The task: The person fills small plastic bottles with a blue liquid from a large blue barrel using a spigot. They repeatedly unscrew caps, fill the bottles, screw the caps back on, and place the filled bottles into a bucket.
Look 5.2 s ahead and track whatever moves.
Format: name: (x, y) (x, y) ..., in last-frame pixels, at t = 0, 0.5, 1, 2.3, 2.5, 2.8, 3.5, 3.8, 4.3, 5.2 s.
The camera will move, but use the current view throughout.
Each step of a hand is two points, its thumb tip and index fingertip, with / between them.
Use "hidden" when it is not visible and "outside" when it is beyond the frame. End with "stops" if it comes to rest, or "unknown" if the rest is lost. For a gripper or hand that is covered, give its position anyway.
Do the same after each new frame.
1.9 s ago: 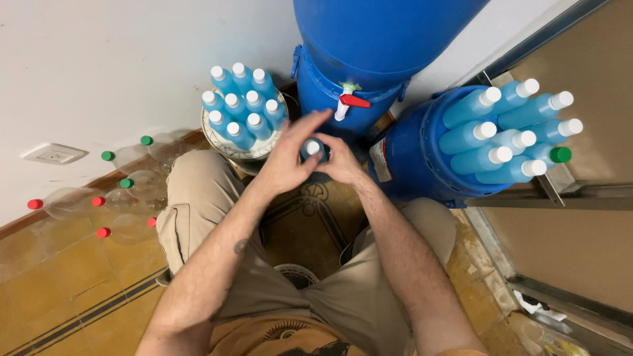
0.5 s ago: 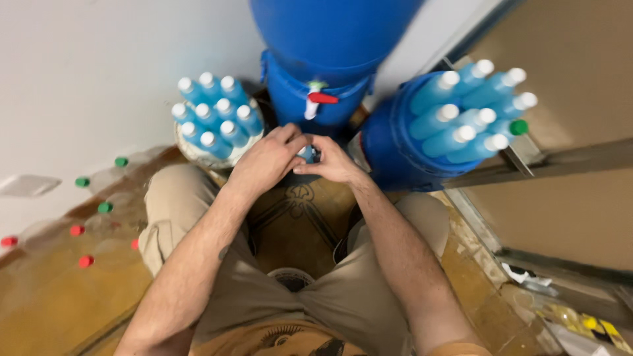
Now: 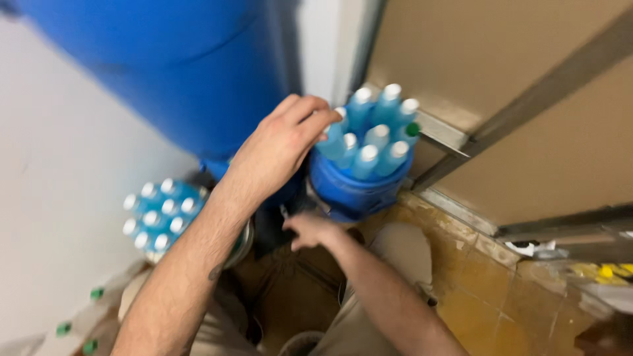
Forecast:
small plastic bottle with white cap: (331, 136) (383, 101) (370, 118) stops
small plastic bottle: hidden hidden hidden (278, 239) (264, 236) (252, 230) (262, 199) (262, 197) (266, 199) (270, 193)
red spigot handle: (239, 169) (239, 169) (239, 169) (239, 169) (239, 169) (239, 169) (259, 166) (270, 169) (248, 172) (251, 174)
left hand: (331, 137)/(334, 125) (384, 86)/(387, 89) (370, 111)/(375, 113) (260, 224)/(260, 216) (253, 218)/(245, 230) (245, 209)/(248, 195) (243, 175)/(255, 163) (245, 176)/(257, 176) (251, 182)/(258, 176) (265, 219)/(266, 203)
right hand: (292, 248)/(284, 231) (277, 240)/(272, 226) (270, 241)/(275, 231) (271, 247)/(263, 235) (260, 254)/(261, 222) (245, 244)/(250, 220) (250, 206)/(252, 186) (251, 203)/(252, 186) (258, 206)/(260, 188) (298, 225)/(298, 206)

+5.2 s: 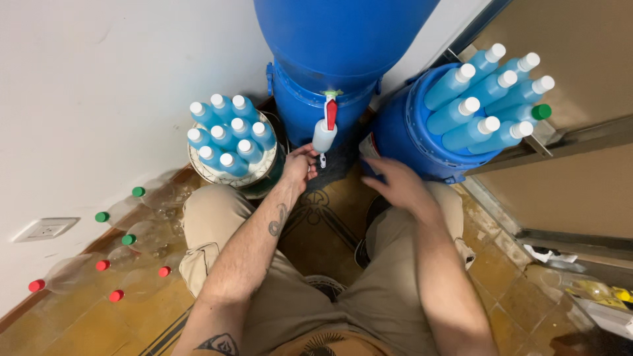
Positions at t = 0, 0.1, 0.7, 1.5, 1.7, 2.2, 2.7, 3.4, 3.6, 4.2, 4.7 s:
right hand: (362, 178)/(363, 158) (395, 200)/(397, 184) (409, 269)/(453, 236) (408, 225)/(456, 192) (409, 223)/(456, 192) (411, 223)/(459, 193) (411, 223)/(459, 193) (412, 223)/(459, 194) (412, 223)/(460, 194) (373, 175)/(368, 161) (327, 120)/(335, 101)

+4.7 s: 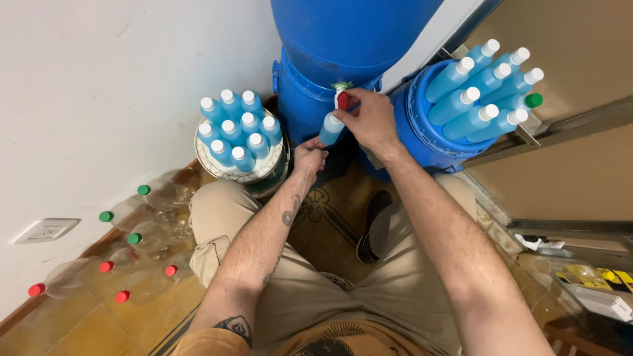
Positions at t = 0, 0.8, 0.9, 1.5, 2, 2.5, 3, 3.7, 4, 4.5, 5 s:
right hand: (335, 112)/(342, 93) (337, 117)/(351, 109) (338, 117)/(350, 111) (362, 97)/(356, 96) (337, 104)/(355, 99) (343, 112)/(358, 107) (350, 117)/(354, 103) (358, 115)/(359, 100) (367, 98)/(362, 100) (356, 109)/(355, 94) (320, 140)/(333, 117)

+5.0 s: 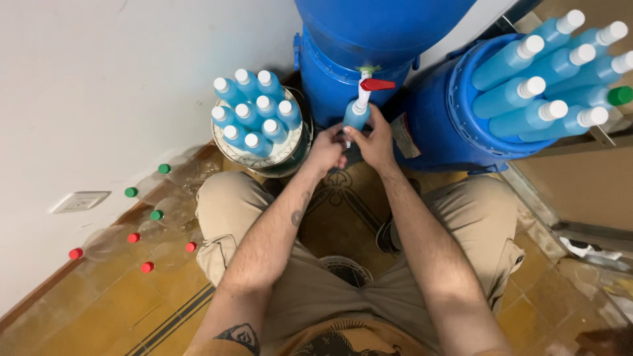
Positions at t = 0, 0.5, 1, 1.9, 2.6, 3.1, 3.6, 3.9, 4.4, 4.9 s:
small plastic bottle: (355, 118) (361, 152) (384, 165) (371, 172) (368, 165) (366, 173) (367, 173) (456, 139) (627, 69) (580, 79)
white screw cap: hidden hidden (385, 160) hidden (369, 156) (368, 163) (373, 156) (489, 129) outside (610, 62)
left hand: (346, 145)/(346, 127) (353, 142)/(377, 136) (376, 161)/(396, 150) (380, 181)/(393, 171) (379, 172)/(376, 145) (379, 171)/(381, 160) (383, 166)/(385, 146) (373, 168)/(382, 141) (366, 182)/(377, 157) (364, 184)/(373, 162)
right hand: (344, 126)/(361, 101) (348, 165)/(360, 137) (368, 175)/(381, 145) (357, 178)/(364, 152) (357, 180)/(365, 146) (353, 187)/(359, 159) (355, 182)/(367, 155) (442, 147)/(482, 117) (615, 60)/outside (557, 77)/(596, 80)

